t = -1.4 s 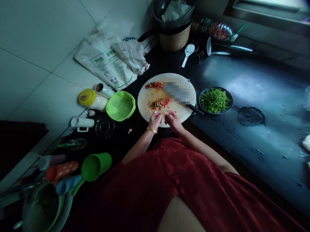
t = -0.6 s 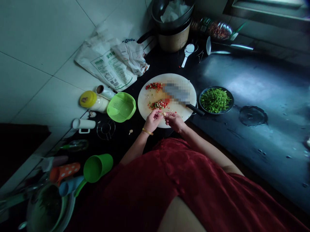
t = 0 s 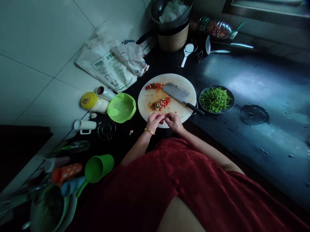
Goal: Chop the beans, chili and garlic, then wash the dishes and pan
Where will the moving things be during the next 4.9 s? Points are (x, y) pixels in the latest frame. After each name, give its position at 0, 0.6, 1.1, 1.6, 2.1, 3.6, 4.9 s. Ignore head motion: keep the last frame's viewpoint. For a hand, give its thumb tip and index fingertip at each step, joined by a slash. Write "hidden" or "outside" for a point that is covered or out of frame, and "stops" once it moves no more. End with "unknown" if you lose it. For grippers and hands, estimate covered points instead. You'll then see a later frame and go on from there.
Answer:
left hand: (165, 115)/(162, 116) (165, 116)/(164, 117) (160, 114)/(161, 114) (161, 117)/(160, 110) (164, 116)/(162, 115) (166, 114)/(167, 115) (168, 119)/(169, 118)
right hand: (165, 118)/(165, 119) (164, 117)/(166, 119) (169, 118)/(169, 117) (169, 117)/(170, 119) (163, 117)/(164, 118) (170, 114)/(172, 115) (168, 118)/(170, 120)

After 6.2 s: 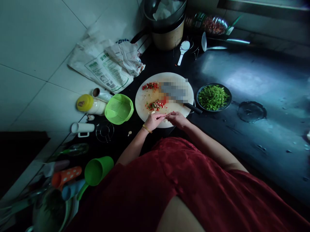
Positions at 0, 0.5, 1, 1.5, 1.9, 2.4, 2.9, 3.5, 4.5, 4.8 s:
garlic clove: (166, 115) (162, 114) (165, 115) (164, 114) (162, 115) (165, 114) (162, 113) (162, 115) (163, 115) (159, 113)

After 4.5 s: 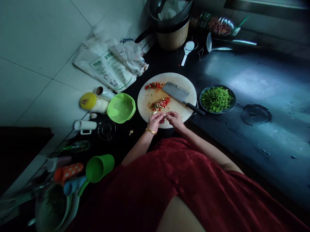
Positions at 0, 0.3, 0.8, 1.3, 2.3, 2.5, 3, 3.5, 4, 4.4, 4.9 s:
cleaver with black handle: (180, 94) (180, 94) (180, 94) (180, 94) (180, 94) (180, 94) (178, 92) (168, 104) (159, 112) (158, 110) (155, 113)
garlic clove: (165, 115) (161, 114) (152, 114) (141, 119) (133, 126) (137, 121) (158, 117) stops
left hand: (165, 115)/(164, 114) (161, 116)/(162, 114) (153, 114)/(151, 114) (140, 118)/(140, 117) (131, 125)/(132, 124) (137, 122)/(137, 121) (158, 119)/(159, 116) stops
right hand: (165, 116)/(167, 116) (167, 116)/(168, 116) (165, 116)/(166, 120) (152, 129)/(149, 122) (139, 133)/(140, 133) (148, 127)/(144, 125) (187, 106)/(182, 99) (180, 110)/(178, 109) (170, 119)/(169, 117) (168, 117)/(169, 117) (167, 119)/(167, 119)

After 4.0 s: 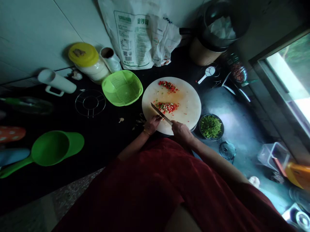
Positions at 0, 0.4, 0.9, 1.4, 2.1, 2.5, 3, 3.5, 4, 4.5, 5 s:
cleaver with black handle: (163, 115) (163, 112) (158, 113) (168, 110) (164, 114) (167, 111) (167, 110) (164, 110) (161, 112) stops
left hand: (160, 121)/(163, 118) (161, 121)/(162, 118) (160, 121)/(162, 119) (156, 115)/(158, 114) (156, 115)/(157, 114) (141, 120)/(138, 122) (163, 117)/(161, 114) stops
right hand: (173, 127)/(171, 124) (171, 124)/(170, 124) (169, 125)/(167, 124) (175, 123)/(173, 124) (172, 126)/(171, 127) (174, 124)/(173, 125) (175, 122)/(174, 124) (173, 122)/(173, 122) (172, 122)/(170, 122) stops

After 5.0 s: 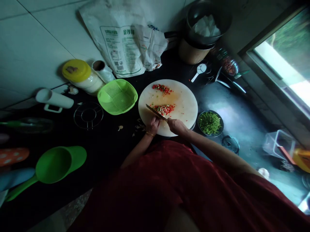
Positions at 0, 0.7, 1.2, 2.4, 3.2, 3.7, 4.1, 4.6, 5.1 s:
left hand: (160, 121)/(160, 119) (146, 112)/(144, 109) (143, 105)/(146, 104) stops
right hand: (169, 123)/(168, 123) (169, 123)/(168, 122) (170, 121)/(170, 120) (170, 124)/(170, 123) (173, 115)/(173, 115) (171, 119)/(170, 119) (170, 122)/(169, 122) (173, 118)/(172, 118) (172, 117)/(171, 117)

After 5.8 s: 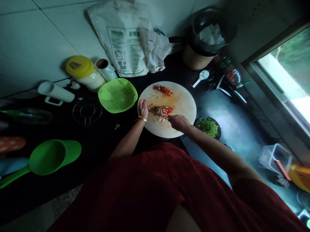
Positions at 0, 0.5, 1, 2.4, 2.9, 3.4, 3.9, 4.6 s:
cleaver with black handle: (159, 114) (159, 117) (167, 118) (162, 112) (183, 122) (156, 108) (214, 128) (231, 139)
pile of chopped chili and garlic: (162, 111) (162, 111) (164, 109) (157, 116) (161, 116) (156, 112) (205, 128) (204, 124)
left hand: (145, 101)/(147, 103) (144, 102)/(147, 104) (157, 111)/(160, 107) (147, 109)/(148, 104) (158, 111)/(158, 106) (162, 113)/(158, 105) (216, 129)/(216, 125) (216, 126)/(214, 125)
right hand: (170, 121)/(169, 121) (168, 124)/(167, 123) (182, 119)/(179, 117) (175, 121)/(172, 119) (181, 130)/(182, 133) (155, 124)/(157, 127) (200, 140)/(199, 141) (225, 148)/(224, 151)

